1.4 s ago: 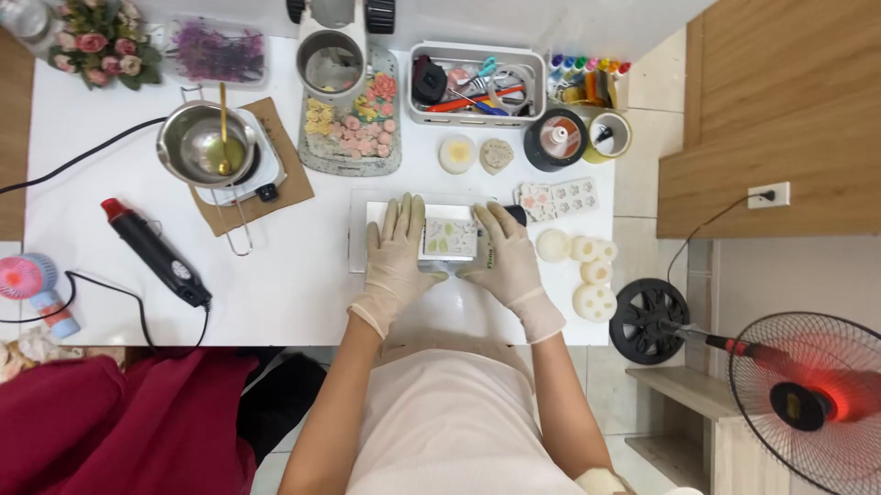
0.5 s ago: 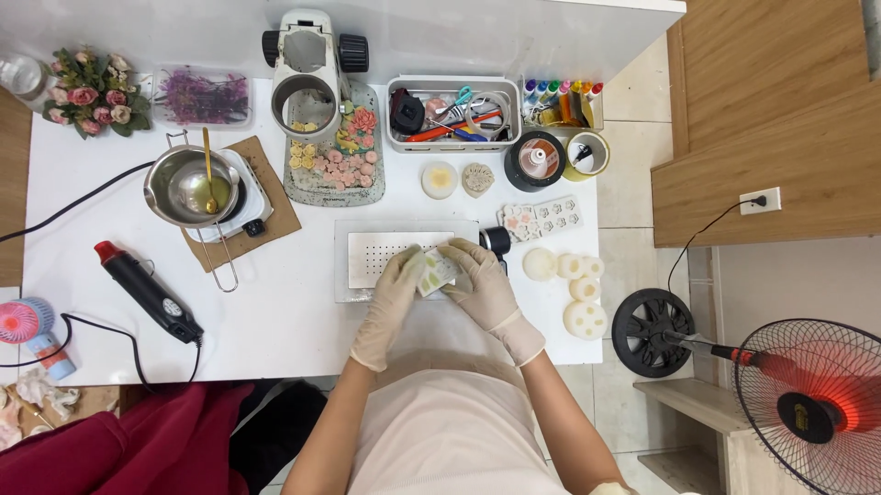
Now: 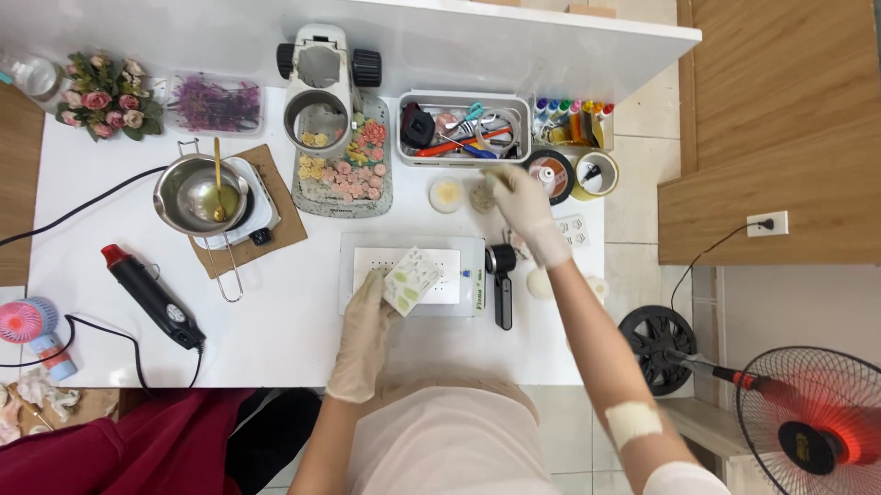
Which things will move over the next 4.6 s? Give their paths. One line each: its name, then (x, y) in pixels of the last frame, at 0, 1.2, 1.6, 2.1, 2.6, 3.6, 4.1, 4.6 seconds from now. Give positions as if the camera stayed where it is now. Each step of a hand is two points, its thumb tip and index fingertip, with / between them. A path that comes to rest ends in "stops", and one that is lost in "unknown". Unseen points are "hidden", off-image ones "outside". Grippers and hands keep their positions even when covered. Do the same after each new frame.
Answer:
white silicone mold with green leaves: (410, 281) (416, 229) (413, 255) (428, 261) (438, 280) (420, 296) (411, 274) (408, 263)
blue-handled screwdriver: (474, 150) (496, 168) (525, 265) (588, 334) (566, 385) (565, 307) (528, 221) (467, 119)
left hand: (375, 274)/(390, 267) (371, 231)/(395, 221) (372, 259)/(393, 247) (384, 268)/(406, 260) (390, 292)/(405, 280) (390, 284)/(397, 276) (380, 250)/(397, 252) (378, 246)/(391, 248)
right hand: (490, 179)/(485, 170) (517, 142)/(583, 111) (509, 274)/(488, 263) (602, 298)/(538, 290) (533, 348)/(528, 335) (536, 271)/(551, 266) (517, 215)/(522, 206) (478, 120)/(482, 107)

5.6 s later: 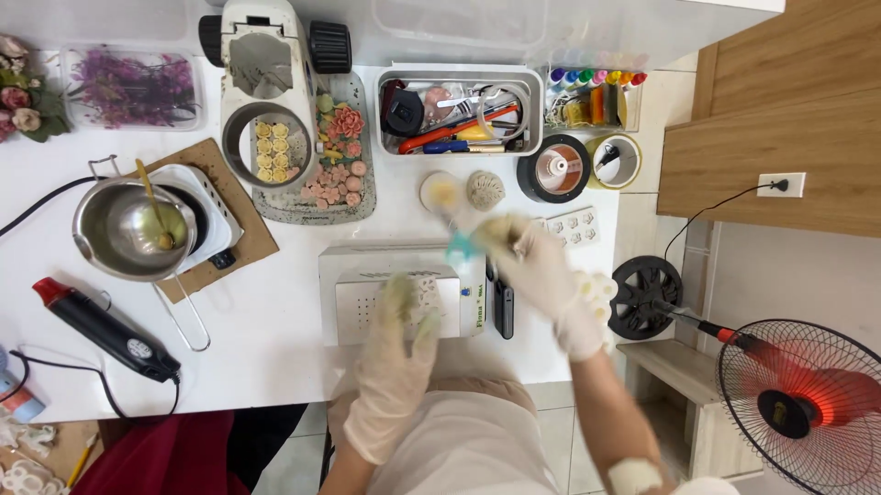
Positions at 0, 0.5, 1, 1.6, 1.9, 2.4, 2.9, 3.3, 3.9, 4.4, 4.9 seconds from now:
white silicone mold with green leaves: (416, 296) (419, 323) (420, 321) (422, 333) (421, 334) (419, 337) (429, 307) (513, 361) (551, 473) (546, 467) (549, 463)
small teal-handled scissors: (456, 239) (524, 169) (518, 130) stops
curved metal tweezers: hidden hidden hidden hidden hidden hidden (578, 230) (646, 443) outside outside outside
left hand: (427, 318)/(397, 279) (420, 356)/(416, 336) (413, 347)/(372, 300) (421, 348)/(394, 317) (423, 354)/(404, 319) (428, 362)/(410, 322) (423, 343)/(413, 280) (461, 420)/(470, 343) outside/(499, 435) outside/(502, 427) outside/(504, 424)
right hand: (481, 248)/(482, 239) (533, 171)/(542, 168) (487, 104)/(486, 101) (475, 113)/(471, 105) (484, 116)/(485, 112) (479, 135)/(484, 122) (583, 223)/(576, 214) (614, 434)/(623, 423) outside outside outside

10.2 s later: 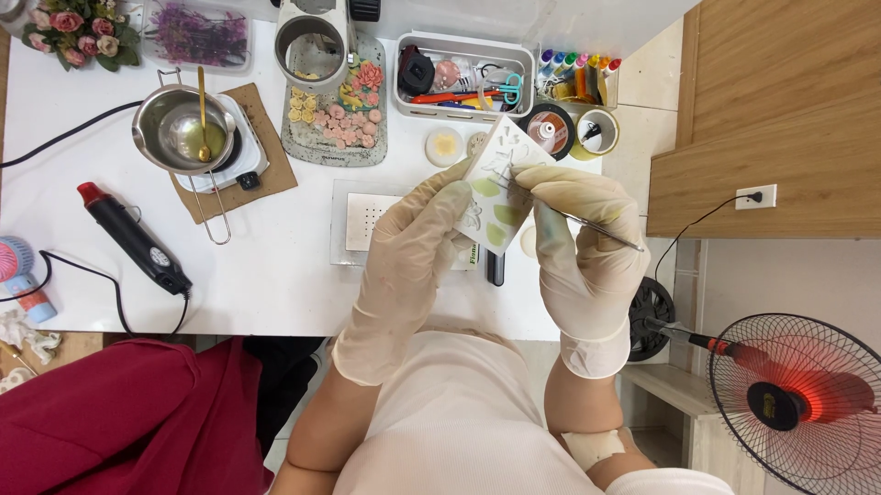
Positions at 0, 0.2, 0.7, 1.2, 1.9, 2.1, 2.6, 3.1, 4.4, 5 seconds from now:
white silicone mold with green leaves: (501, 184) (500, 185) (494, 189) (493, 192) (489, 192) (488, 193) (488, 192) (469, 154) (458, 151) (463, 165)
curved metal tweezers: (573, 216) (573, 216) (564, 214) (560, 214) (559, 211) (557, 213) (553, 213) (577, 199) (565, 210) (559, 226)
left hand: (454, 191)/(474, 168) (454, 191)/(477, 169) (449, 191)/(470, 172) (442, 190)/(466, 172) (442, 190)/(464, 174) (441, 191)/(464, 175) (442, 188)/(464, 173) (433, 173)/(448, 143) (394, 167)/(445, 120) (479, 189)/(472, 154)
right hand: (536, 203)/(547, 199) (535, 202)/(548, 200) (531, 203)/(535, 198) (529, 202)/(534, 197) (524, 205)/(529, 196) (522, 203)/(528, 195) (521, 203)/(528, 195) (545, 190)/(559, 184) (542, 207)/(559, 187) (533, 215)/(549, 205)

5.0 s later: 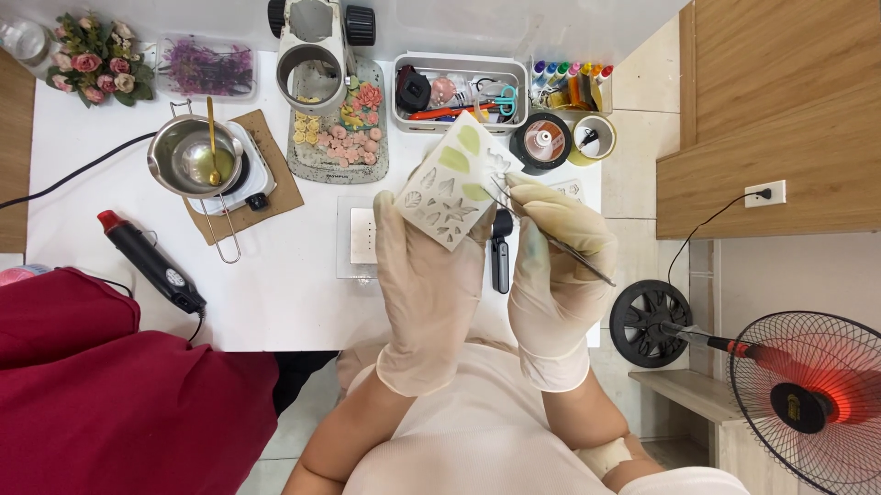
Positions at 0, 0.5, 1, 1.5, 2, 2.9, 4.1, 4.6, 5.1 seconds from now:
white silicone mold with green leaves: (458, 180) (473, 176) (476, 177) (474, 179) (472, 181) (476, 198) (490, 174) (500, 167) (488, 156)
curved metal tweezers: (552, 235) (572, 227) (569, 229) (565, 229) (558, 232) (574, 232) (584, 242) (583, 234) (569, 251)
left hand: (474, 202)/(468, 169) (394, 191)/(449, 149) (395, 193)/(456, 154) (394, 191)/(453, 154) (396, 189)/(456, 158) (410, 206)/(452, 176) (423, 170)/(458, 132) (423, 174)/(477, 130) (402, 168)/(455, 120)
right hand: (526, 225)/(541, 215) (550, 214)/(560, 208) (546, 217)/(557, 208) (541, 217)/(551, 210) (531, 219)/(539, 214) (548, 218)/(562, 211) (559, 230)/(576, 222) (562, 219)/(578, 210) (544, 235)/(558, 235)

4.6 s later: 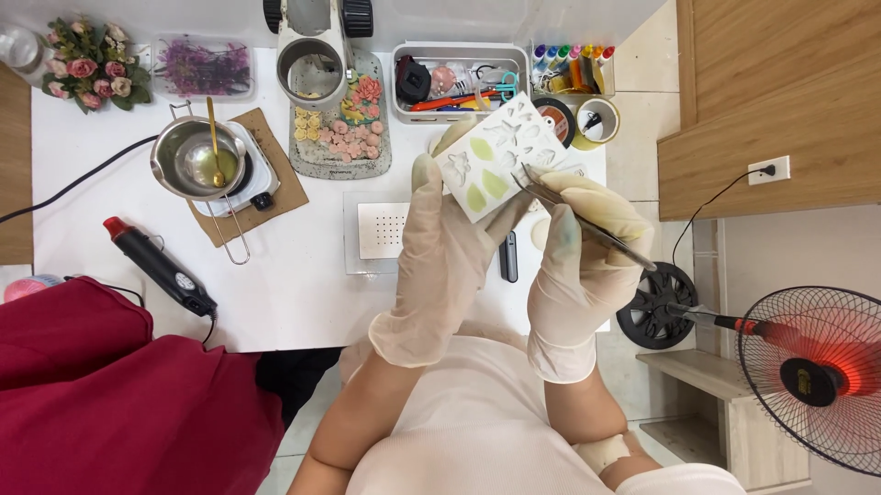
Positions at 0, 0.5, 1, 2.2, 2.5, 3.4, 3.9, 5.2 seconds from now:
white silicone mold with green leaves: (498, 157) (485, 145) (492, 155) (486, 159) (485, 159) (486, 162) (485, 161) (472, 134)
curved metal tweezers: (585, 221) (571, 239) (588, 232) (576, 225) (572, 225) (567, 225) stops
left hand: (420, 167)/(472, 120) (398, 162)/(449, 110) (397, 165)/(466, 132) (398, 160)/(458, 132) (398, 159)/(460, 132) (400, 159)/(460, 134) (401, 162)/(463, 136) (405, 172)/(446, 118)
right hand: (563, 207)/(579, 197) (546, 224)/(559, 223) (557, 215)/(575, 217) (542, 210)/(556, 211) stops

